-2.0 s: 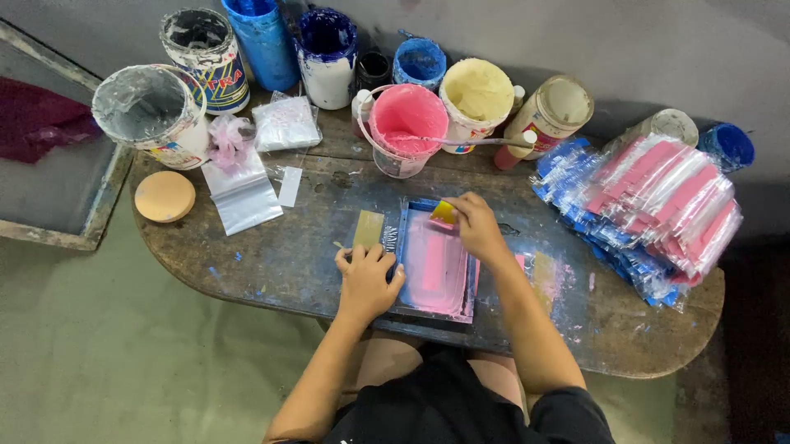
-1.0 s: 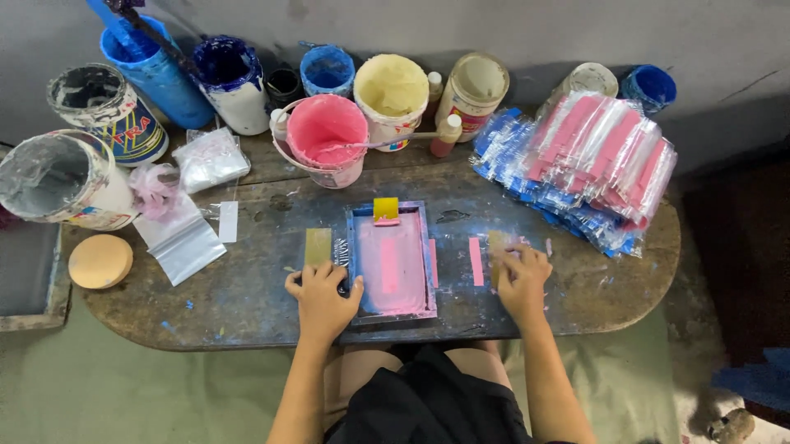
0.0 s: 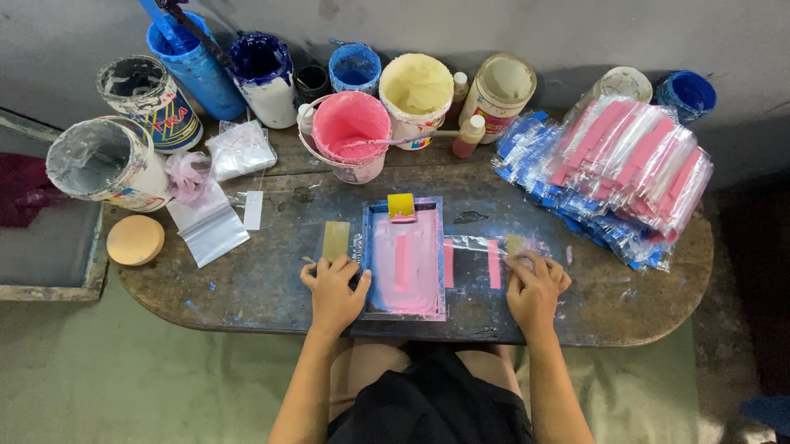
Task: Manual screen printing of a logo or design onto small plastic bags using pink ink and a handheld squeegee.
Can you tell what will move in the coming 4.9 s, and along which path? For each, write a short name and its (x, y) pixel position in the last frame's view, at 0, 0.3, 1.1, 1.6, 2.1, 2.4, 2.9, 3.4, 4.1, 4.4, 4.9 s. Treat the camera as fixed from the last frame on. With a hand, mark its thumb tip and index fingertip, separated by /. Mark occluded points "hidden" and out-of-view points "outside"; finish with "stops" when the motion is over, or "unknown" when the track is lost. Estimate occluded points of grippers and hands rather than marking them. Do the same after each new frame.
blue screen printing frame with pink ink: (404, 260) (390, 259) stops
small yellow squeegee: (401, 207) (401, 207) (401, 207) (401, 207) (401, 207) (401, 207) (371, 232) (368, 256) (364, 284) (362, 296) (370, 226)
strip of clear plastic bags with pink stripes: (470, 264) (466, 262) (470, 261) (468, 262) (447, 267) stops
left hand: (369, 271)/(359, 280) (355, 272)/(344, 281) (349, 271)/(338, 279) (351, 269)/(341, 276) (354, 270)/(339, 276) (358, 271)/(337, 263) (354, 268)/(349, 243) stops
right hand: (519, 271)/(505, 263) (521, 267)/(514, 261) (540, 255)/(537, 251) (540, 257)/(536, 252) (500, 247)/(495, 243) (418, 215)/(410, 206) (396, 227)/(389, 227) (393, 254)/(388, 249) (389, 283)/(387, 276) (389, 297)/(386, 290) (398, 228)/(384, 222)

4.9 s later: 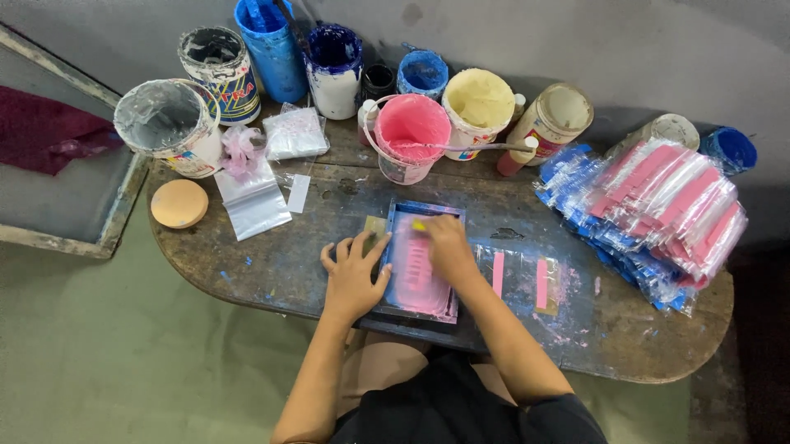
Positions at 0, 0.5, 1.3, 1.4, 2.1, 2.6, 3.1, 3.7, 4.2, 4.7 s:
small yellow squeegee: (422, 226) (418, 301) (420, 301) (423, 277) (426, 302) (441, 242) (418, 292) (424, 213) (361, 194) (361, 194)
strip of clear plastic bags with pink stripes: (499, 274) (499, 274) (499, 274) (499, 274) (499, 274) (499, 274) (499, 274) (499, 274) (499, 274) (515, 282)
left hand: (388, 266)/(388, 239) (387, 266)/(388, 239) (387, 265)/(388, 239) (388, 265)/(388, 239) (387, 265)/(388, 239) (388, 265)/(388, 239) (388, 266)/(389, 240) (388, 268)/(387, 242) (393, 271)/(364, 253) (388, 266)/(372, 271)
right hand: (431, 234)/(419, 226) (430, 299)/(415, 297) (430, 301)/(417, 299) (434, 284)/(428, 283) (439, 304)/(429, 307) (450, 247)/(445, 245) (423, 295)/(422, 294) (427, 209)/(428, 202) (513, 250)/(508, 241) (566, 297)/(553, 288)

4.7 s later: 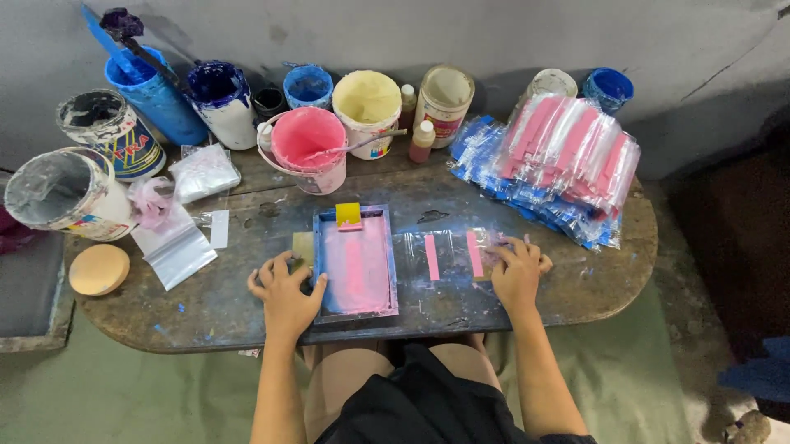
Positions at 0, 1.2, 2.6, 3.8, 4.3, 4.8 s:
blue screen printing frame with pink ink: (354, 264) (281, 260) stops
strip of clear plastic bags with pink stripes: (432, 257) (428, 256) (430, 263) (427, 272) (523, 264) (629, 163)
left hand: (323, 275)/(310, 285) (247, 271)/(235, 276) (351, 274)/(351, 278) (423, 345)/(440, 323) (477, 301)/(483, 261) (533, 213)/(557, 175)
right hand: (503, 260)/(490, 255) (512, 252)/(509, 244) (515, 252)/(508, 248) (414, 268)/(414, 236) (489, 262)/(499, 224) (584, 195)/(595, 173)

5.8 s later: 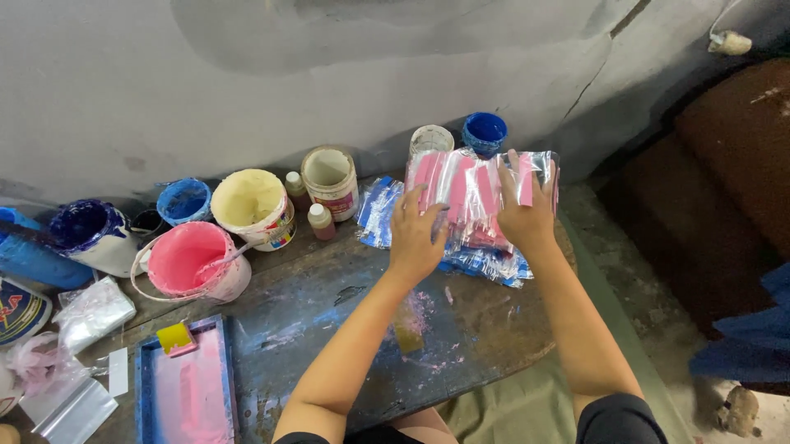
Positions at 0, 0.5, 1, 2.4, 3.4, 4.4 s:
strip of clear plastic bags with pink stripes: (484, 185) (479, 184) (477, 187) (479, 202) (476, 205) (469, 209)
left hand: (444, 224)/(444, 209) (473, 228)/(467, 207) (469, 229)/(460, 218) (437, 197)/(433, 197) (422, 197)/(417, 195) (402, 200)/(398, 200)
right hand: (503, 186)/(499, 160) (482, 194)/(494, 172) (481, 197)/(499, 183) (542, 224)/(540, 219) (552, 223)/(550, 226) (548, 228)/(540, 228)

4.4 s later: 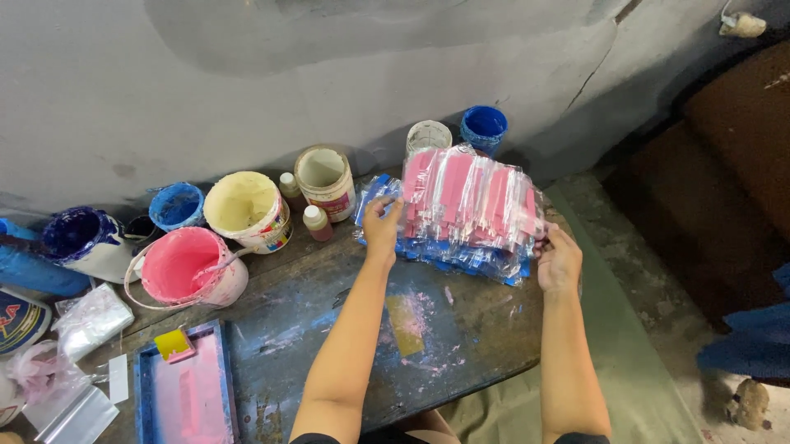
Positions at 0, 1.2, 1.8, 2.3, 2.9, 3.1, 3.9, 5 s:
strip of clear plastic bags with pink stripes: (470, 207) (458, 177) stops
strip of plain clear plastic bags: hidden hidden (86, 418) (79, 415) outside outside (313, 400) (300, 391)
left hand: (400, 200)/(396, 200) (200, 412)/(194, 395) (99, 439)/(92, 436) (104, 434)/(67, 429) outside/(41, 441) outside/(64, 442) outside/(282, 414) (216, 429)/(225, 411)
right hand: (552, 225)/(544, 225) (288, 374)/(271, 370) (130, 422)/(116, 427) (99, 415)/(98, 422) outside outside (321, 394)/(341, 385) (370, 377)/(373, 356)

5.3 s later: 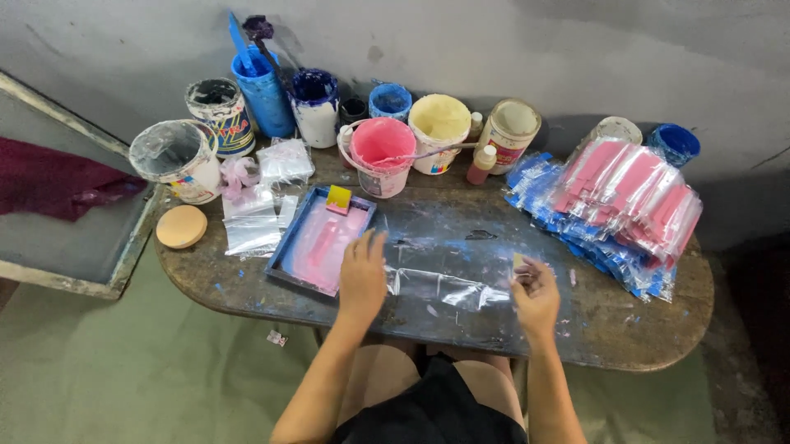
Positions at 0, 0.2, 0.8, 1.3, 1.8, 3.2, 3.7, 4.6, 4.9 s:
blue screen printing frame with pink ink: (321, 243) (321, 243) (321, 243) (321, 243) (321, 243) (321, 243) (320, 248) (435, 267) (495, 281)
strip of plain clear plastic bags: (449, 289) (457, 270) (446, 268) (440, 261) (446, 258) (422, 267) stops
left hand: (378, 260)/(383, 232) (416, 292)/(421, 274) (427, 292)/(424, 267) (424, 288)/(414, 256) (419, 281)/(401, 248) (330, 273)/(328, 262) (270, 280)/(266, 265) (391, 319)/(389, 298) (448, 320)/(446, 300)
right hand: (509, 280)/(526, 257) (509, 279)/(521, 257) (513, 280)/(522, 263) (463, 296)/(467, 268) (464, 297)/(480, 264) (456, 293)/(450, 286) (353, 291)/(353, 285) (470, 313)/(471, 310) (526, 324)/(522, 322)

